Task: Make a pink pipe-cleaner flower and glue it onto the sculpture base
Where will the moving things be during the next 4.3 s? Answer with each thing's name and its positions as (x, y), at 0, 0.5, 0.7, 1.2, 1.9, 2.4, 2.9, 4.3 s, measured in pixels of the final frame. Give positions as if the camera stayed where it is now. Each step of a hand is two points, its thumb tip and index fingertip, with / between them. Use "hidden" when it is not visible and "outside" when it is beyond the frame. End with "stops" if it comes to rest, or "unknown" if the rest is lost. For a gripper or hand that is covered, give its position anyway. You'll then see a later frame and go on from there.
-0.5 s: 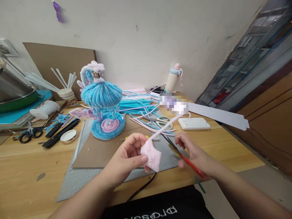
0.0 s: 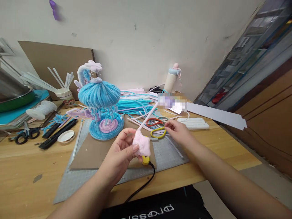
pink pipe-cleaner flower: (142, 144) (143, 144) (143, 146) (150, 153) (147, 149) (147, 150) (152, 165) (154, 169)
red and yellow handled scissors: (154, 127) (166, 112) (194, 104) (188, 121) (179, 143) (197, 138) (170, 160) (168, 158)
left hand: (140, 145)/(138, 133) (141, 145)/(138, 135) (143, 147)/(139, 136) (149, 157)/(146, 144) (145, 153)/(143, 140) (146, 157)/(144, 143) (148, 170)/(148, 149) (151, 172)/(150, 153)
right hand: (166, 127)/(166, 127) (167, 118)/(163, 110) (195, 111)/(200, 102) unknown

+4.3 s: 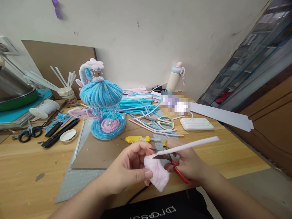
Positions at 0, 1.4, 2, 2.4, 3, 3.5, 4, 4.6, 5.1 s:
pink pipe-cleaner flower: (157, 172) (155, 161) (145, 142) (152, 147) (149, 142) (143, 133) (143, 135) (140, 135) (146, 141)
red and yellow handled scissors: (172, 160) (175, 133) (178, 135) stops
left hand: (154, 176)/(153, 155) (150, 168)/(158, 157) (141, 153)/(140, 146) (144, 146)/(145, 146) (145, 141)/(142, 139) (137, 134)/(135, 131) (137, 138)/(136, 137) (140, 137)/(135, 136) (143, 139)/(145, 140)
right hand: (160, 165)/(166, 161) (174, 137)/(179, 139) (147, 145)/(146, 142) (151, 142)/(150, 146) (150, 134)/(144, 141) (148, 137)/(147, 127) (146, 137)/(144, 130) (147, 135)/(148, 126) (149, 133)/(147, 126)

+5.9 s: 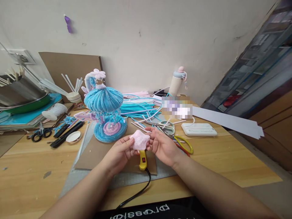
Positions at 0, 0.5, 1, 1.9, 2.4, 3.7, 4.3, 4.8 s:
pink pipe-cleaner flower: (140, 141) (139, 144) (138, 147) (136, 142) (142, 145) (144, 141) (144, 142) (145, 145)
left hand: (137, 138)/(142, 137) (139, 143)/(143, 143) (141, 147)/(143, 146) (138, 146)/(141, 141) (136, 139)/(136, 139) (139, 142)/(139, 144) (137, 139)/(141, 144) (141, 149)/(139, 151)
right hand: (151, 132)/(147, 130) (145, 141)/(147, 144) (144, 145)/(146, 148) (149, 137)/(143, 141) (145, 141)/(143, 143) (143, 142)/(142, 145) (145, 144)/(143, 144) (146, 147)/(144, 145)

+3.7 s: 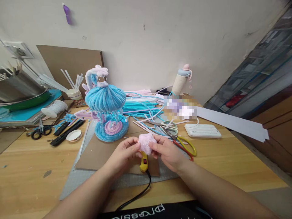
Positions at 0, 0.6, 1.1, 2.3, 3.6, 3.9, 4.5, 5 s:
pink pipe-cleaner flower: (147, 143) (148, 144) (148, 147) (146, 153) (145, 154) (145, 156) (151, 161) (149, 162)
left hand: (143, 145)/(142, 146) (141, 141)/(144, 146) (144, 152)/(142, 153) (141, 156)/(140, 157) (143, 160)/(138, 161) (143, 159)/(140, 162) (143, 169)/(144, 152) (134, 165)/(140, 165)
right hand: (147, 144)/(145, 146) (149, 146)/(146, 145) (150, 150)/(147, 147) (148, 154)/(145, 153) (148, 154)/(145, 152) (147, 154)/(144, 154) (150, 163)/(147, 160) (154, 160)/(146, 163)

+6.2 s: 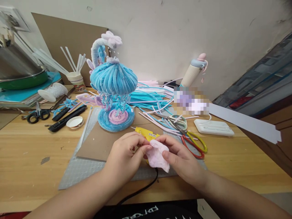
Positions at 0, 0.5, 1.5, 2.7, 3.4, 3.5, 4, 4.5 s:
pink pipe-cleaner flower: (158, 156) (162, 153) (164, 161) (156, 137) (123, 132) (119, 129) (109, 124) (110, 123)
blue and pink pipe-cleaner sculpture: (114, 91) (114, 91) (114, 91) (114, 91) (116, 97) stops
left hand: (148, 144)/(148, 149) (153, 141)/(149, 151) (152, 141)/(149, 144) (67, 137)/(66, 123) (108, 127)/(105, 115) (114, 134)/(111, 116) (108, 129)/(104, 116) (106, 125)/(106, 119)
right hand: (161, 152)/(154, 146) (167, 141)/(155, 142) (163, 162)/(148, 140) (161, 140)/(155, 138) (123, 130)/(123, 131) (119, 129)/(119, 130) (135, 129)/(132, 128) (155, 147)/(147, 146)

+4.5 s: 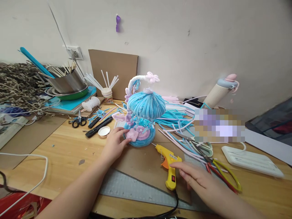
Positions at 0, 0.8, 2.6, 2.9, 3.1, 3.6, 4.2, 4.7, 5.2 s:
yellow hot glue gun: (169, 161) (169, 160) (159, 163) (174, 169) (186, 173) (195, 172) (173, 146) (182, 141) (155, 151)
left hand: (131, 138)/(130, 132) (132, 137)/(129, 131) (128, 135)/(126, 133) (134, 141)/(134, 135) (160, 152)/(156, 135) (169, 157)/(165, 141) (117, 125)/(118, 126) (121, 131)/(123, 127) (128, 131)/(128, 131)
right hand: (179, 171)/(169, 166) (168, 168)/(180, 185) (161, 180)/(156, 185) unknown

